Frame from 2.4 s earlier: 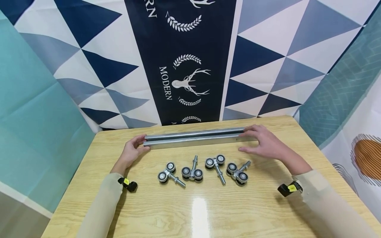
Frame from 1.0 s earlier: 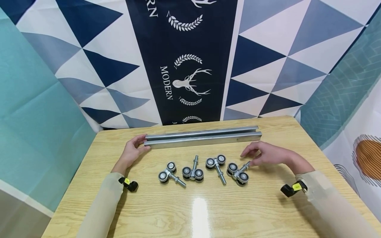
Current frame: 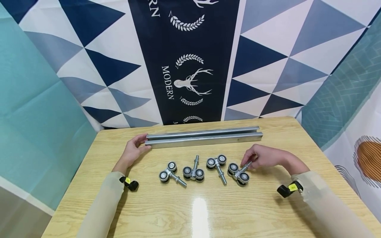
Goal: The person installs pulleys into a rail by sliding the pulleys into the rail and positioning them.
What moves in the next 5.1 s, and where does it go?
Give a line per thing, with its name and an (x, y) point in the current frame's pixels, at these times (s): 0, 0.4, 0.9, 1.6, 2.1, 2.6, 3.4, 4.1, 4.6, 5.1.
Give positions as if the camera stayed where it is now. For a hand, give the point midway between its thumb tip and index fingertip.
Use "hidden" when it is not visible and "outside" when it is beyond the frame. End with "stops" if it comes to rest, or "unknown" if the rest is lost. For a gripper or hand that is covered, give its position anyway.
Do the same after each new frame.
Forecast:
four-wheeled metal pulley with bolt: (239, 173) (239, 173) (240, 172) (246, 168) (247, 167) (247, 166) (253, 163) stops
right hand: (252, 168) (252, 167) (255, 168) (260, 163) (262, 160) (262, 158) (261, 158) (255, 155) (251, 150) (252, 158)

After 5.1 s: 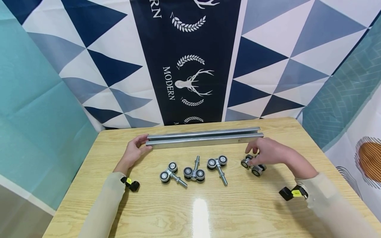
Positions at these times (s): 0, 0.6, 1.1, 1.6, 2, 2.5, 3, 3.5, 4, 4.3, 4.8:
four-wheeled metal pulley with bolt: (254, 164) (254, 165) (254, 164) (258, 157) (262, 150) (267, 143) (271, 136) (274, 132) (273, 129) (273, 130) (270, 133)
right hand: (253, 159) (258, 162) (260, 161) (264, 153) (268, 147) (275, 140) (278, 132) (283, 127) (284, 125) (284, 125) (279, 128)

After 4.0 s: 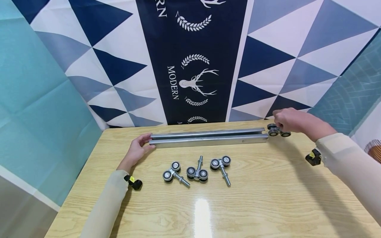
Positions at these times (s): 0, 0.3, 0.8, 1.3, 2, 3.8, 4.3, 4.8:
four-wheeled metal pulley with bolt: (279, 130) (278, 131) (275, 134) (274, 136) (274, 136) (269, 135) (263, 134) (258, 133)
right hand: (290, 126) (289, 126) (285, 130) (285, 130) (279, 125) (276, 124) (270, 124) (266, 124)

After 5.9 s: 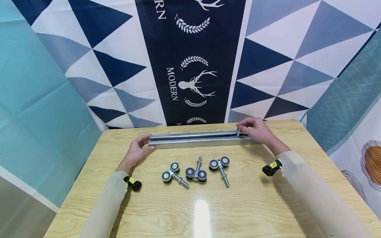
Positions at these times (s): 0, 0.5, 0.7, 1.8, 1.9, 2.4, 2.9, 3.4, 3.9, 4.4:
four-wheeled metal pulley with bolt: (238, 134) (225, 135) (220, 135) (181, 138) (176, 138) (164, 138) (161, 139) stops
right hand: (245, 126) (230, 128) (225, 128) (183, 131) (179, 131) (166, 132) (162, 132) (161, 131) (162, 131) (164, 125)

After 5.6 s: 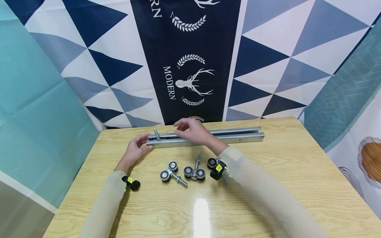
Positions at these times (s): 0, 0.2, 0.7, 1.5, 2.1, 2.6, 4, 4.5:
right hand: (180, 130) (182, 133) (189, 138) (198, 158) (202, 163) stops

